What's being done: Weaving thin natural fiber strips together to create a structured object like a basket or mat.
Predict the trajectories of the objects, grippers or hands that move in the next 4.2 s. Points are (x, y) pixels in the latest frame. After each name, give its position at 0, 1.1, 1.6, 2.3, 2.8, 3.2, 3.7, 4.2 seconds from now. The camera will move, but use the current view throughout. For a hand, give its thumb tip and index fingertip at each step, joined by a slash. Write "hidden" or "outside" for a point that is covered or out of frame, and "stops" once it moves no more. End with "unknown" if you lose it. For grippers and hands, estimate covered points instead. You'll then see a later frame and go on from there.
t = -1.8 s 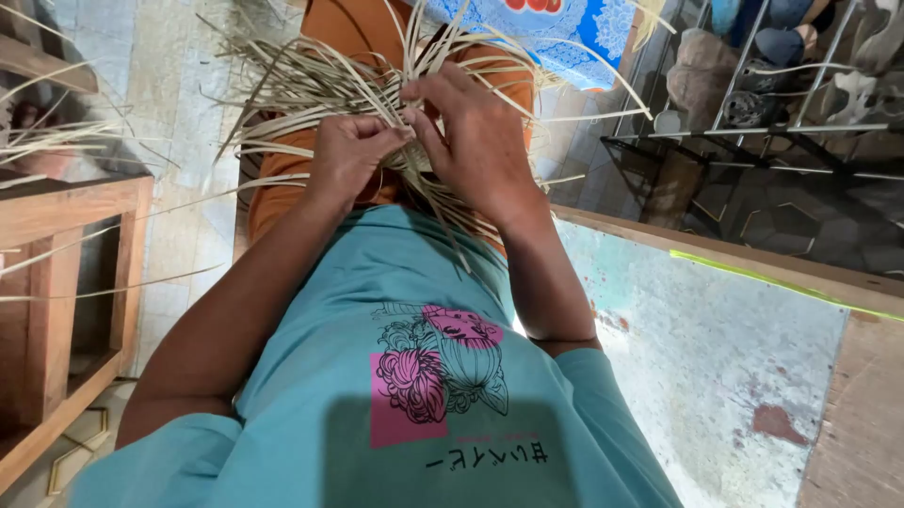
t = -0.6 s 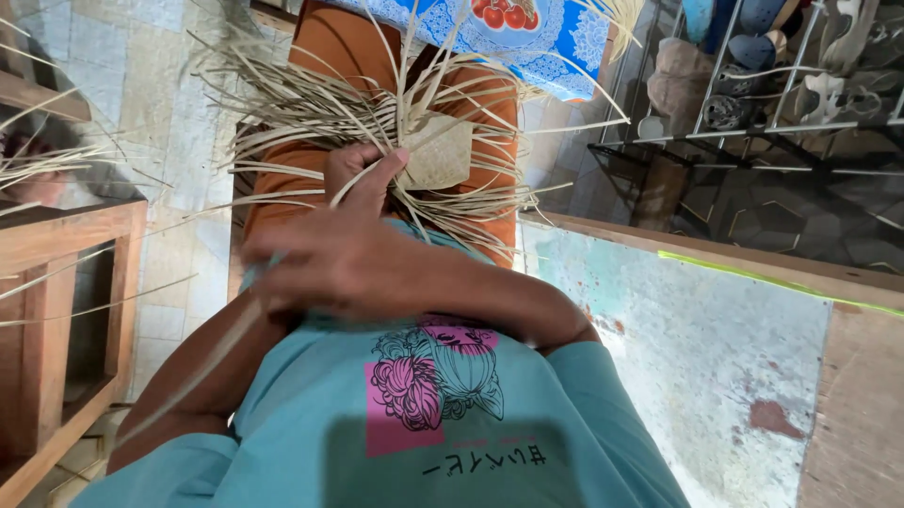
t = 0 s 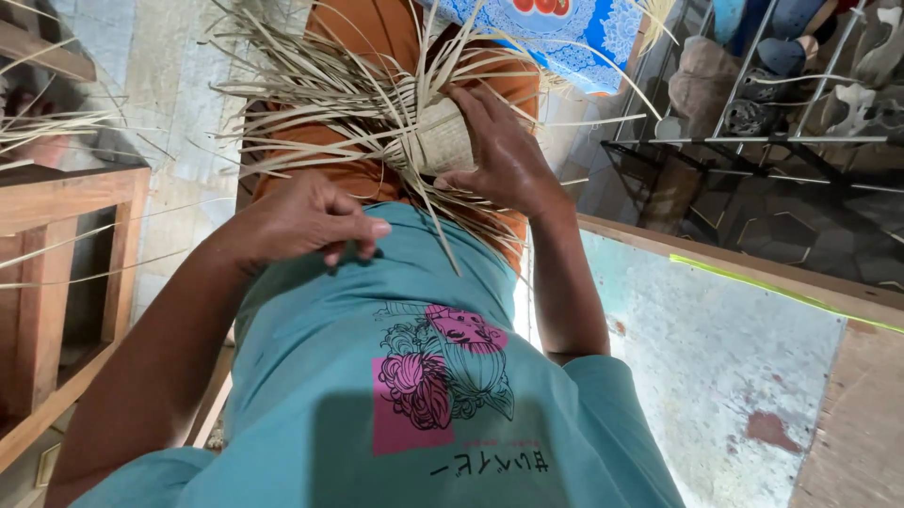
partly woven straw basket with loose strips: (429, 135) (435, 115) (437, 118) (436, 121) (438, 116) (433, 114) (424, 116) (429, 121)
left hand: (385, 230)/(369, 259) (395, 119)/(391, 125) (395, 118)/(394, 119) (395, 115)/(400, 118) (392, 112)/(395, 114) (399, 126)/(403, 121) (408, 128)/(400, 123) (404, 142)/(393, 142)
right hand: (434, 188)/(450, 86) (427, 153)/(470, 82) (426, 151)/(470, 83) (465, 142)/(476, 98) (406, 149)/(409, 146) (404, 143)/(402, 146) (401, 157)/(377, 159) (404, 121)/(393, 115)

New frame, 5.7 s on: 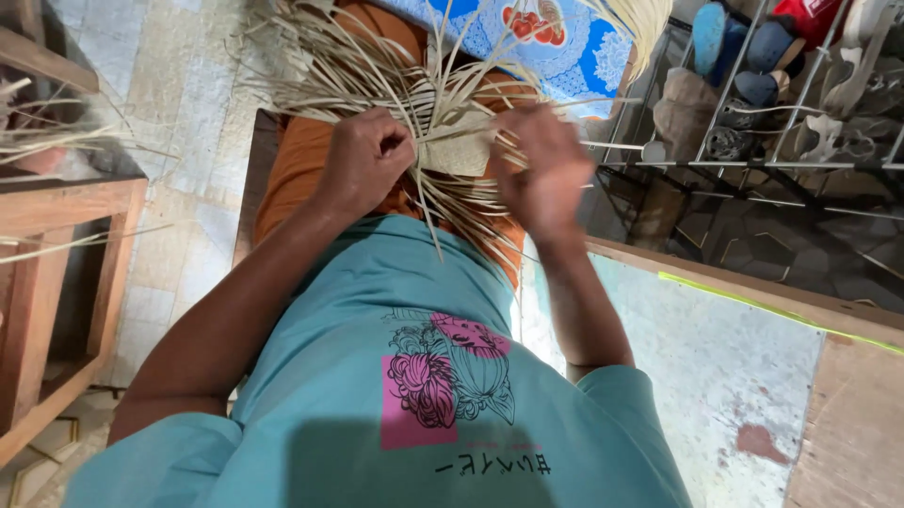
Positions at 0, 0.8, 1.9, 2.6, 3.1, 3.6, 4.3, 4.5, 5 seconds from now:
right hand: (492, 133)/(487, 116) (416, 127)/(407, 123) (419, 172)/(430, 180) (436, 175)/(442, 151) (416, 168)/(429, 144) (425, 153)/(418, 156) (421, 115)/(420, 116) (423, 90)/(427, 67) (411, 119)/(414, 117)

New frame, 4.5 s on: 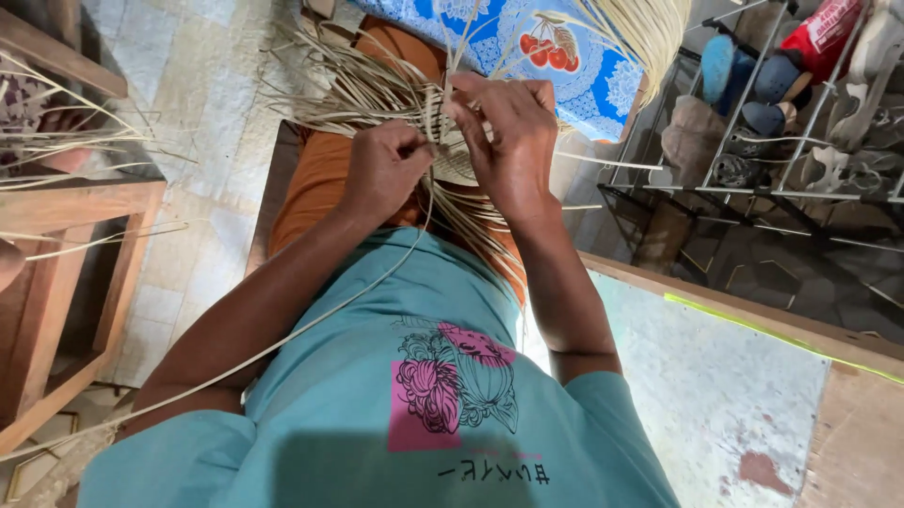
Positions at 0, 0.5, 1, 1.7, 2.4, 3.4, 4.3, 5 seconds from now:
left hand: (438, 145)/(418, 167) (425, 153)/(431, 152) (429, 141)/(435, 155) (429, 141)/(426, 158) (437, 153)/(430, 161) (438, 146)/(436, 156) (440, 141)/(431, 151) (442, 143)/(437, 157)
right hand: (446, 106)/(451, 85) (430, 133)/(434, 131) (437, 195)/(435, 190) (448, 189)/(480, 148) (444, 137)/(453, 141) (454, 131)/(454, 133) (427, 218)/(433, 217) (579, 201)/(654, 176)

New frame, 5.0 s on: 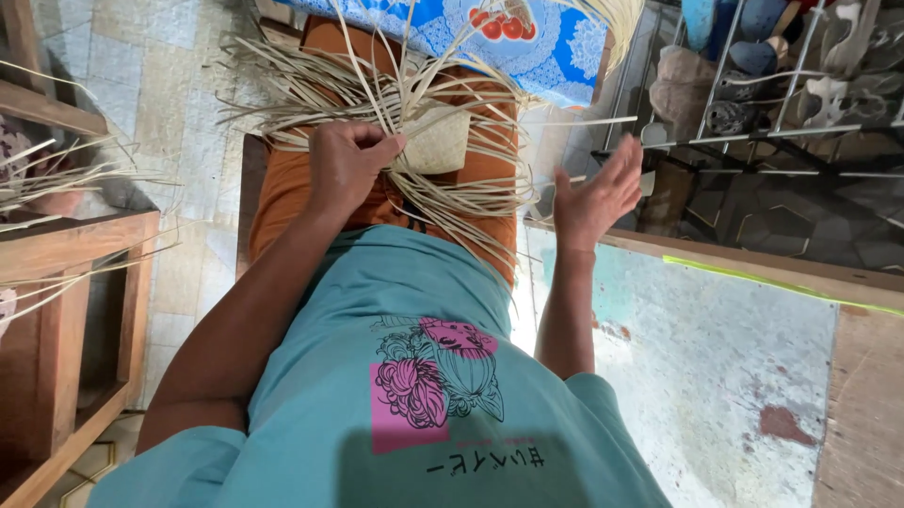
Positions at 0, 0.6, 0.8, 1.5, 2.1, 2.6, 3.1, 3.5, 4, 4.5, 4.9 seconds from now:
partly woven straw basket with loose strips: (424, 138) (416, 142) (416, 141) (418, 139) (425, 139) (426, 140) (422, 139) (417, 146) (414, 156) stops
left hand: (399, 135)/(397, 149) (399, 130)/(391, 126) (402, 130)/(389, 125) (402, 128)/(397, 115) (401, 123)/(389, 154) (396, 128)/(394, 160) (388, 129)/(382, 165) (367, 218)/(346, 247) (384, 148)/(373, 162) (371, 157)/(370, 167) (369, 159)/(362, 181)
right hand: (557, 173)/(628, 136) (405, 134)/(402, 119) (412, 130)/(394, 112) (395, 120)/(423, 129) (213, 224)/(213, 238) (215, 279)/(226, 288) (427, 141)/(434, 110) (427, 172)/(436, 115) (425, 180)/(434, 129) (423, 181)/(434, 131) (394, 188)/(386, 181)

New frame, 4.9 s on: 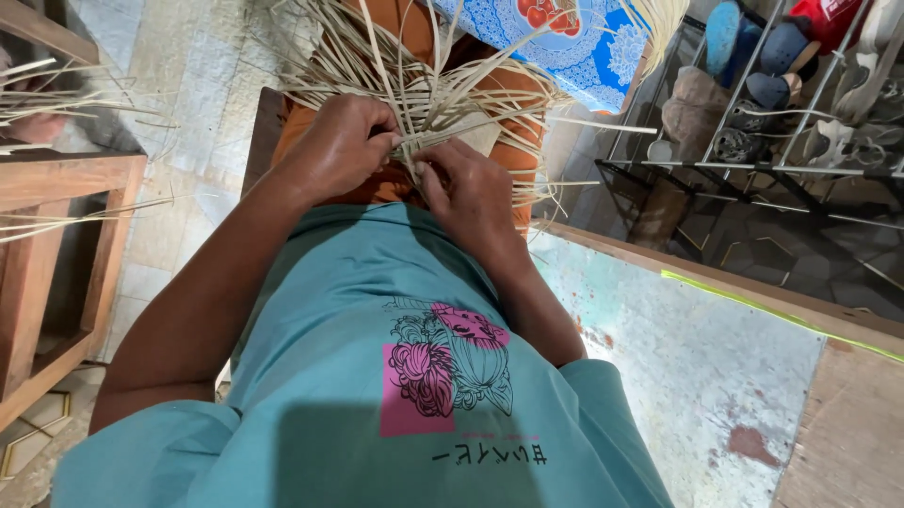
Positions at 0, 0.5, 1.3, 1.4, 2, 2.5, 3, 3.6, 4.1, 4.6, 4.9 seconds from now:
left hand: (398, 133)/(389, 155) (400, 143)/(403, 145) (415, 145)/(408, 142) (417, 146)/(412, 146) (413, 134)/(408, 146) (411, 135)/(415, 139) (408, 127)/(412, 137) (411, 129)/(413, 135) (406, 120)/(418, 123) (414, 125)/(418, 136) (419, 127)/(423, 139)
right hand: (424, 166)/(416, 158) (416, 140)/(424, 158) (431, 133)/(450, 149) (431, 134)/(451, 151) (435, 132)/(428, 112) (423, 159)/(435, 172) (436, 171)/(434, 124) (431, 143)/(427, 138) (432, 119)/(432, 105) (442, 142)/(428, 147) (438, 112)/(434, 119)

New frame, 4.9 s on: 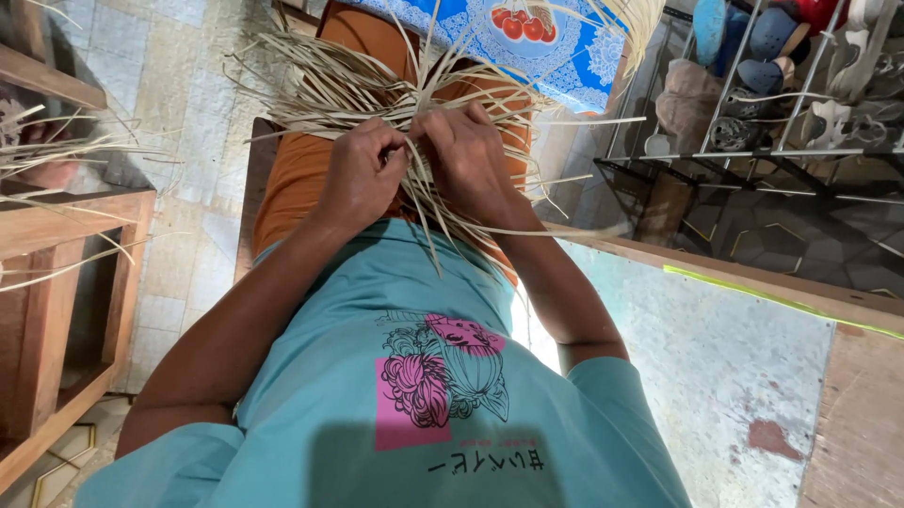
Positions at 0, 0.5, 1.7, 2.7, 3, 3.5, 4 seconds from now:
left hand: (401, 142)/(406, 154) (392, 140)/(402, 151) (411, 134)/(389, 159) (314, 28)/(309, 27) (415, 138)/(394, 141) (416, 132)/(402, 154) (418, 136)/(402, 140)
right hand: (414, 128)/(411, 134) (423, 87)/(418, 87) (428, 125)/(423, 128) (399, 206)/(400, 196) (398, 203)/(399, 187) (617, 143)/(668, 131) (443, 140)/(431, 121)

